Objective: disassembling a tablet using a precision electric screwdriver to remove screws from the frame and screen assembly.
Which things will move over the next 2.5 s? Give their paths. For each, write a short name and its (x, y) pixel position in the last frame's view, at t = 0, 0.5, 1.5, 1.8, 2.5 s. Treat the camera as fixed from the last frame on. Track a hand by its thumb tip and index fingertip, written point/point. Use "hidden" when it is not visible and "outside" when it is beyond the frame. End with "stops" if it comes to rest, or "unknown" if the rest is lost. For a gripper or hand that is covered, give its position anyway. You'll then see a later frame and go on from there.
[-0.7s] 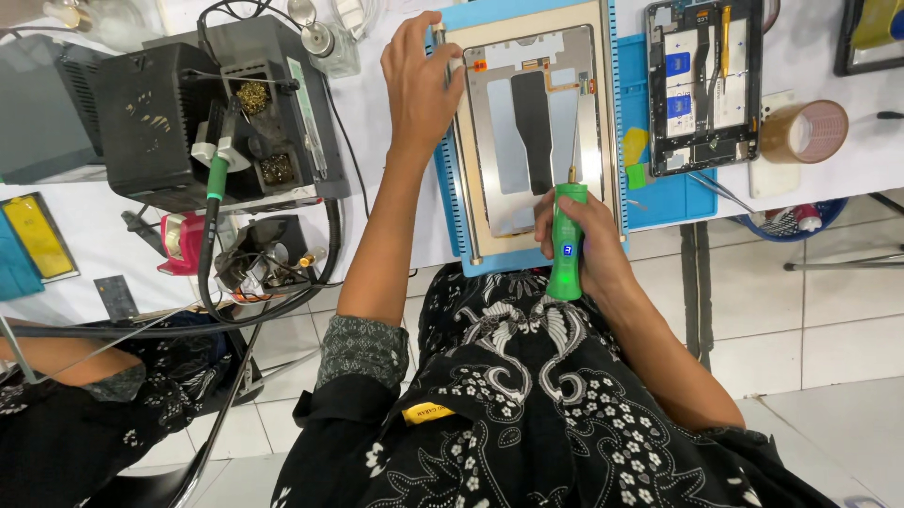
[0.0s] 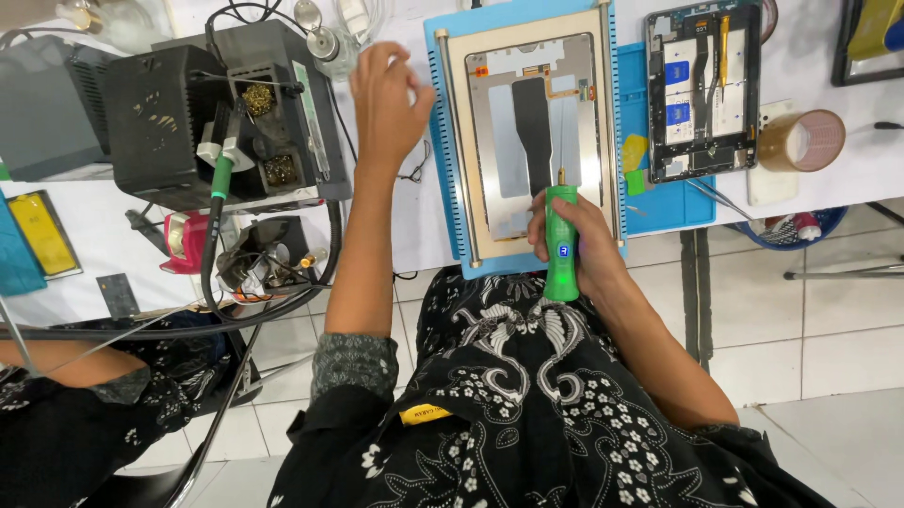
green electric screwdriver: (562, 240) (503, 245) (422, 205) (452, 204) (480, 197)
left hand: (418, 93)/(415, 99) (409, 154)/(393, 153) (426, 163)/(429, 152) (443, 163)/(450, 156) (463, 172)/(465, 151)
right hand: (551, 200)/(536, 209) (481, 217)/(468, 214) (401, 170)/(413, 175) (430, 173)/(439, 182) (464, 171)/(504, 118)

